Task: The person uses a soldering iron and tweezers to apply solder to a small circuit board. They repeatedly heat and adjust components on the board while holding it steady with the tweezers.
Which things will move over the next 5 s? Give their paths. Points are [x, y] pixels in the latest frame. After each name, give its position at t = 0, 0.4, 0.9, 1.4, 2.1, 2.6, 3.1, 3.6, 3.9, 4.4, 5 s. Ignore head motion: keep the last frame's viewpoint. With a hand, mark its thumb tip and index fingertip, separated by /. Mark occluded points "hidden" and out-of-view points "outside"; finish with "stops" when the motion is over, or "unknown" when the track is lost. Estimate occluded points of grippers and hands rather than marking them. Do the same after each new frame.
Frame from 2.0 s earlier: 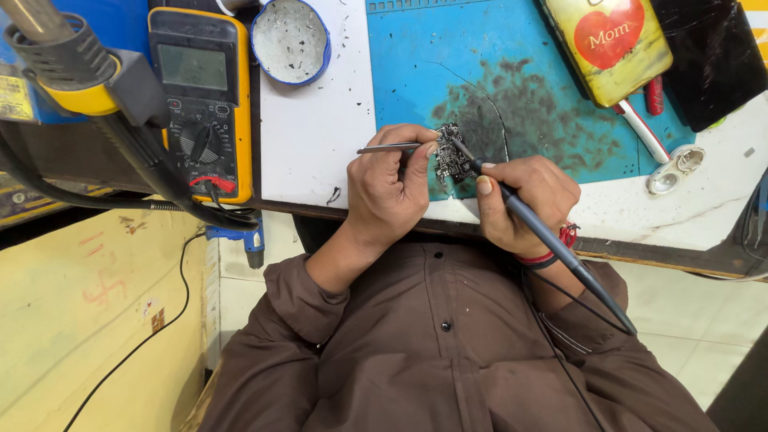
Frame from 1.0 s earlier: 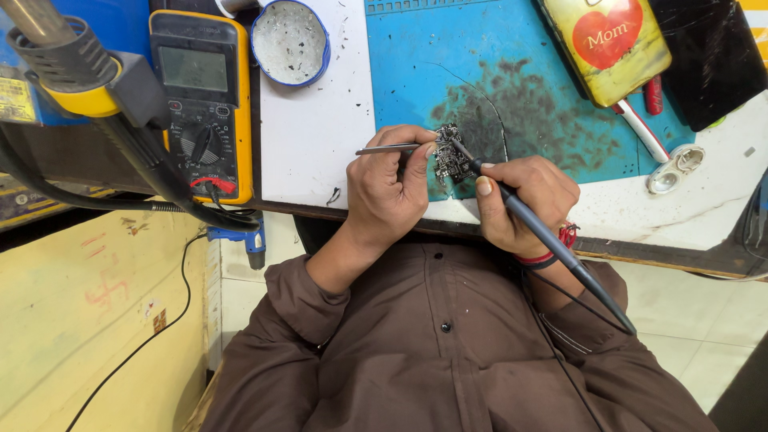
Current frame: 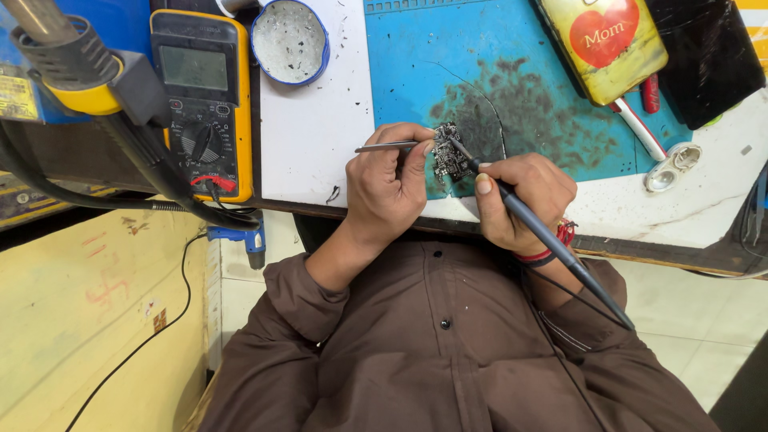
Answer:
blue-gray soldering iron: [529, 217] [526, 206] [520, 204] [520, 205] [540, 211] [534, 213] [531, 213] [533, 214] [532, 196] [541, 217] [534, 218]
metal tweezers: [395, 145] [343, 144] [269, 84] [266, 83] [386, 135] [399, 138] stops
left hand: [429, 139]/[425, 134] [390, 134]/[388, 118] [294, 67]/[288, 56] [292, 63]/[290, 56] [423, 129]/[420, 124] [431, 135]/[429, 129] [426, 130]/[424, 123] [428, 130]/[426, 123] [429, 134]/[424, 130] stops
right hand: [483, 170]/[489, 169] [483, 162]/[492, 156] [475, 161]/[489, 155] [476, 161]/[489, 153] [495, 162]/[501, 169] [485, 165]/[493, 169] [483, 164]/[492, 168] [486, 163]/[494, 170] [488, 159]/[515, 150] [487, 168]/[495, 168] [483, 170]/[492, 170]

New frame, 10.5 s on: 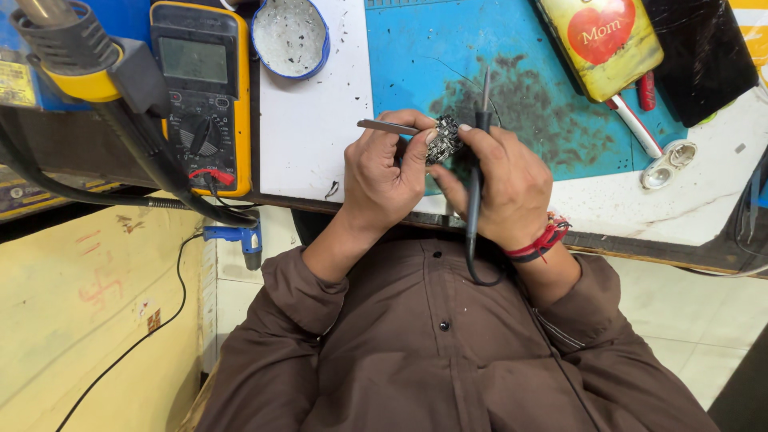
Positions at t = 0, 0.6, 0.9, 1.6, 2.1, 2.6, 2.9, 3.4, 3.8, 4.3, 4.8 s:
blue-gray soldering iron: [476, 178] [529, 211] [533, 217] [535, 223] [523, 215] [520, 214] [522, 216] [526, 221] [521, 217] [526, 221] [531, 198]
right hand: [437, 166]/[468, 128] [489, 165]/[494, 161] [485, 174]/[491, 170] [486, 180]/[493, 174] [479, 172]/[484, 166] [479, 173]/[484, 165] [479, 175]/[485, 169] [484, 178]/[488, 174] [481, 176]/[485, 171] [485, 178]/[489, 172] [487, 161]/[512, 145]

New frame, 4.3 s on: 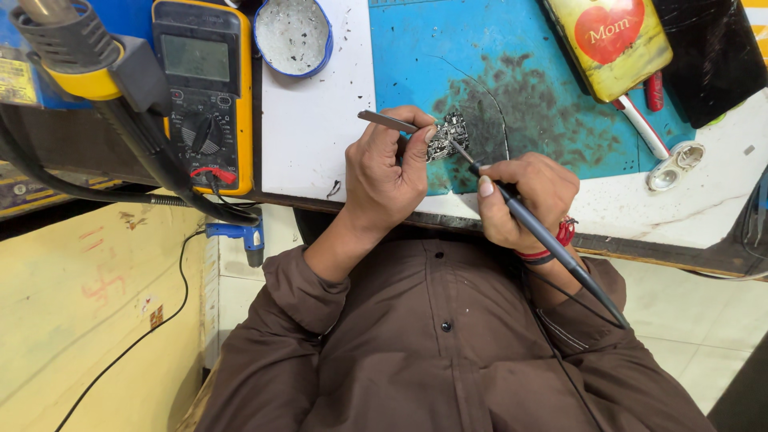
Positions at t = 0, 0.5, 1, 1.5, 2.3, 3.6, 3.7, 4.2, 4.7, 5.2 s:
blue-gray soldering iron: [529, 222] [535, 199] [549, 217] [548, 217] [551, 219] [536, 214] [541, 218] [536, 217] [533, 215] [530, 212]
right hand: [488, 178]/[492, 172] [491, 161]/[516, 145] [489, 167]/[496, 170] [488, 168]/[493, 169] [491, 167]/[497, 175] [484, 165]/[491, 165] [487, 166]/[494, 169] [484, 165]/[492, 168] stops

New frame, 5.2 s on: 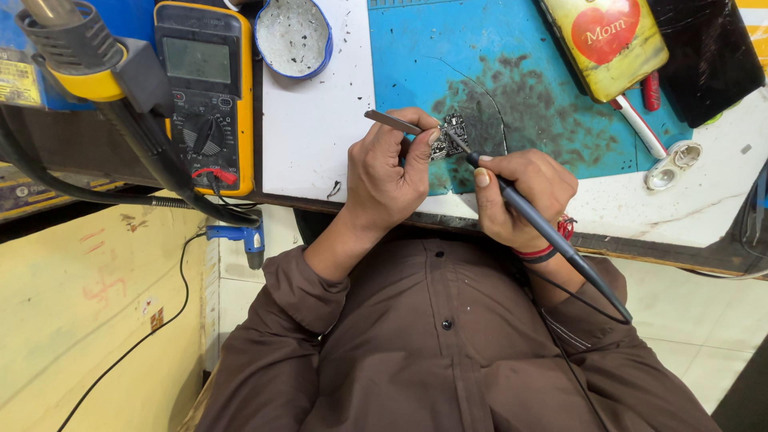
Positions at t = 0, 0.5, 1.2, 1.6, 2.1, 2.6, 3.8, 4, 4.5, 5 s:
blue-gray soldering iron: [529, 212] [530, 214] [532, 214] [534, 218] [535, 220] [541, 224] [539, 223] [539, 223] [531, 218] [527, 216]
right hand: [481, 165]/[489, 164] [483, 165]/[491, 166] [484, 163]/[492, 166] [485, 167]/[493, 172] [487, 170]/[494, 175] [489, 172]/[497, 178] [490, 171]/[497, 177] [489, 171]/[495, 178] [486, 168]/[494, 173] [483, 167]/[491, 170]

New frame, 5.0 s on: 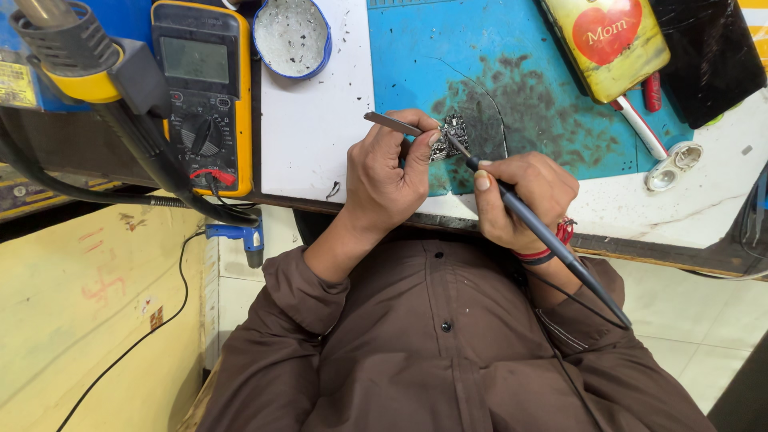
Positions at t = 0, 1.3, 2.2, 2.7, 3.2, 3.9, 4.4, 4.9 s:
blue-gray soldering iron: [527, 216] [520, 213] [523, 212] [487, 180] [528, 197] [534, 222] stops
right hand: [483, 167]/[491, 170] [474, 166]/[486, 165] [478, 165]/[489, 162] [451, 156]/[468, 119] [493, 155]/[509, 142] [489, 170]/[496, 175] stops

